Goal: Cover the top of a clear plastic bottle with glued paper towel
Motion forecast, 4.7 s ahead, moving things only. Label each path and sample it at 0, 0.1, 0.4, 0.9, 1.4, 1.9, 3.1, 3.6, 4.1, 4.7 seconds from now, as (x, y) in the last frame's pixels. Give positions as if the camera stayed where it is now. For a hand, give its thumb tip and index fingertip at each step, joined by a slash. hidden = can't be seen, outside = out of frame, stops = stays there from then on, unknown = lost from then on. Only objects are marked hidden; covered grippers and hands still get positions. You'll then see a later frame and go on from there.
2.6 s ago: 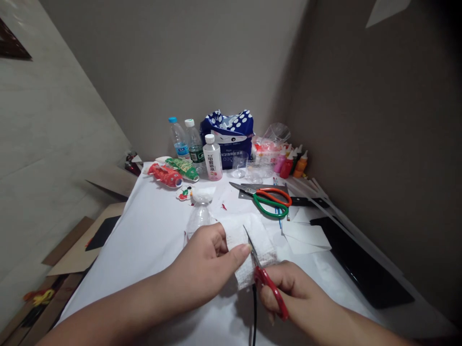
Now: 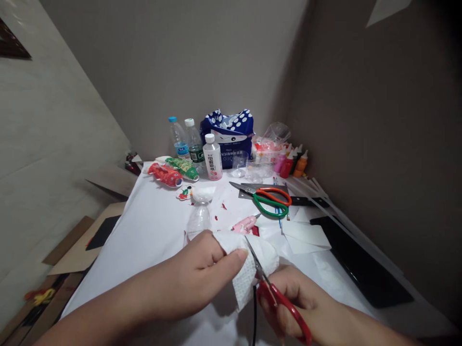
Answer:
red-handled scissors: (271, 290) (270, 290) (266, 289) (260, 297) (264, 298) (263, 296) stops
white paper towel strip: (242, 273) (242, 273) (236, 269) (233, 255) (235, 260) (236, 271) (235, 275) (240, 281) stops
left hand: (252, 252)/(231, 291) (252, 253)/(233, 290) (241, 242)/(227, 269) (234, 234)/(224, 260) (235, 239)/(225, 264) (243, 244)/(222, 266) (237, 241)/(229, 263) (241, 246)/(228, 274) (242, 244)/(232, 272) (248, 237)/(239, 275)
right hand: (262, 327)/(289, 332) (266, 327)/(288, 333) (262, 325)/(282, 331) (251, 328)/(282, 331) (256, 336)/(284, 334) (264, 327)/(282, 327) (265, 337)/(284, 335) (259, 334)/(283, 339) (260, 328)/(278, 341) (261, 320)/(279, 337)

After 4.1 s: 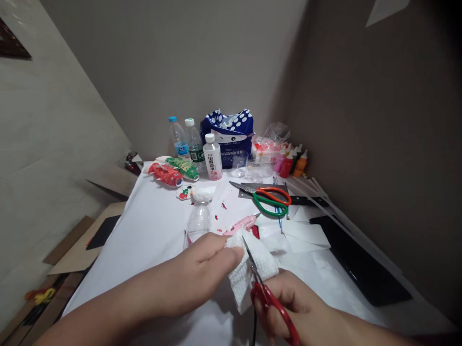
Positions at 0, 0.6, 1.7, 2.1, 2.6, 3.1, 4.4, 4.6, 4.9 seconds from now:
red-handled scissors: (265, 292) (264, 291) (265, 291) (265, 292) (264, 294) (296, 324) (345, 233) (346, 242) (355, 247)
white paper towel strip: (240, 278) (240, 276) (242, 282) (241, 288) (235, 298) (206, 316) (147, 276) (140, 270) (158, 283)
large white paper towel piece: (265, 261) (262, 253) (266, 259) (266, 262) (268, 270) (261, 288) (355, 214) (352, 219) (363, 223)
left hand: (242, 242)/(232, 270) (247, 235)/(238, 272) (247, 245)/(229, 276) (247, 253)/(230, 282) (248, 259)/(227, 288) (230, 272)/(255, 296) unknown
right hand: (259, 324)/(277, 337) (260, 316)/(278, 333) (256, 320)/(280, 332) (260, 330)/(283, 331) (265, 335)/(280, 342) (296, 325)/(285, 315) (366, 236)/(364, 246) (338, 232)/(345, 240) (190, 286)/(218, 253)

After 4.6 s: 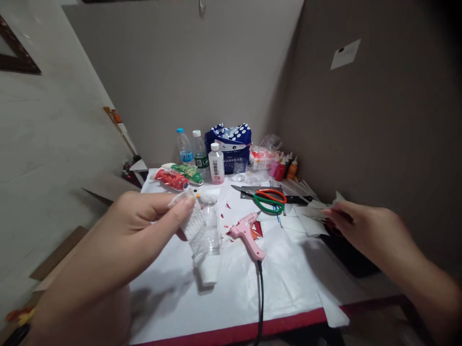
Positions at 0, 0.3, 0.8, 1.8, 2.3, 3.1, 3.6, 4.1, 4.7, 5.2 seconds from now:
white paper towel strip: (195, 224) (207, 232) (203, 188) (207, 200) (204, 203) (225, 212) (228, 216) (228, 217) (228, 222) (221, 240)
large white paper towel piece: (334, 206) (343, 208) stops
clear plastic bottle with paper-covered ends: (209, 237) (209, 237) (209, 237) (209, 237) (206, 240) (224, 250) (228, 259) (231, 253) (227, 252) (217, 259)
left hand: (198, 203)/(180, 233) (209, 207)/(202, 241) (193, 182)/(192, 185) (198, 204)/(197, 207) (204, 208)/(204, 210) (213, 212)/(212, 215) (234, 225)/(240, 222) (241, 230)/(252, 215) (243, 235)/(254, 216) (240, 257)/(245, 216)
right hand: (324, 216)/(330, 222) (226, 236)/(240, 219) (215, 187)/(220, 189) (214, 202)/(215, 201) (207, 202)/(209, 204) (224, 222)/(236, 210) (231, 230)/(242, 215) (254, 209)/(240, 215) (255, 214)/(249, 218) (295, 194)/(294, 195)

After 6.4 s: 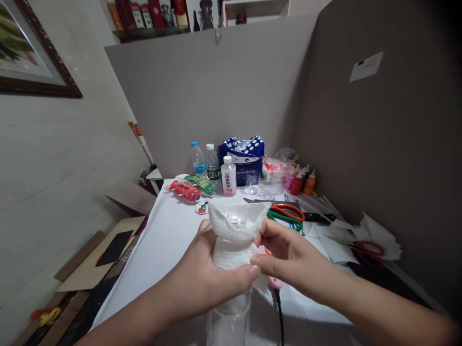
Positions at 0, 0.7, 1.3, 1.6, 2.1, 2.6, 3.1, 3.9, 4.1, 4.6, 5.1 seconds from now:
white paper towel strip: (234, 257) (241, 245) (241, 241) (241, 240) (239, 237) (240, 236) (233, 238) (233, 229) (233, 231) (242, 234) (243, 237)
clear plastic bottle with paper-covered ends: (232, 288) (235, 280) (235, 277) (236, 275) (236, 271) (245, 275) (244, 280) (249, 278) (250, 278) (243, 278) (248, 281)
left hand: (256, 266)/(254, 233) (239, 239)/(245, 219) (227, 229)/(239, 240) (225, 224)/(229, 248) (225, 223)/(235, 232) (237, 224)/(231, 233) (224, 234)/(221, 252) (209, 225)/(217, 219) (204, 218)/(211, 212) (245, 236)/(243, 251) (244, 239)/(241, 252)
right hand: (249, 261)/(256, 250) (250, 249)/(256, 247) (250, 240)/(254, 242) (254, 238)/(258, 243) (245, 245)/(247, 227) (245, 238)/(233, 224) (238, 241)/(227, 228) (246, 239)/(237, 232) (247, 239)/(237, 231) (242, 243)/(246, 234) (261, 240)/(259, 245)

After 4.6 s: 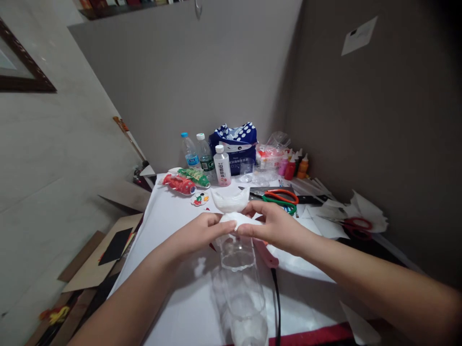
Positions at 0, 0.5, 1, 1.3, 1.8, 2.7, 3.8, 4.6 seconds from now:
clear plastic bottle with paper-covered ends: (239, 262) (243, 265) (243, 266) (244, 266) (242, 267) (247, 267) stops
left hand: (238, 222)/(238, 238) (237, 225)/(236, 238) (236, 217)/(233, 241) (234, 220)/(235, 243) (225, 226)/(222, 235) (220, 218)/(224, 224) (233, 217)/(236, 214) (234, 216)/(234, 215)
right hand: (236, 230)/(240, 220) (254, 224)/(253, 230) (246, 213)/(256, 216) (245, 214)/(255, 207) (242, 217)/(243, 204) (248, 217)/(243, 203) (248, 218)/(245, 209) (247, 216)/(243, 209)

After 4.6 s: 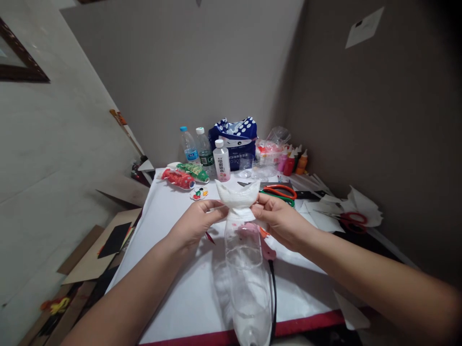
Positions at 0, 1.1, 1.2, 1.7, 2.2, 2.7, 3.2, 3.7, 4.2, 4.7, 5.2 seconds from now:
white paper towel strip: (240, 214) (240, 216) (238, 216) (235, 217) (235, 217) (239, 208) (232, 213) (238, 219) (248, 226) (253, 241) (246, 256)
clear plastic bottle with paper-covered ends: (244, 258) (245, 259) (243, 260) (241, 261) (241, 260) (240, 255) (239, 260) (240, 263) (243, 263) (245, 271) (242, 274)
left hand: (233, 209)/(232, 208) (237, 213)/(235, 203) (236, 214)/(235, 205) (228, 215)/(225, 212) (233, 218)/(237, 207) (232, 207)/(241, 210) (246, 217)/(249, 210) (245, 227)/(251, 215) (242, 238)/(259, 223) (242, 242)/(248, 216) (230, 236)/(259, 231)
right hand: (246, 209)/(242, 202) (237, 211)/(231, 205) (235, 211)/(229, 206) (233, 216)/(225, 208) (238, 213)/(238, 210) (245, 201)/(251, 203) (242, 207)/(253, 211) (247, 212)/(246, 194) (260, 209)/(269, 215) (259, 220)/(264, 219) (255, 296)/(244, 252)

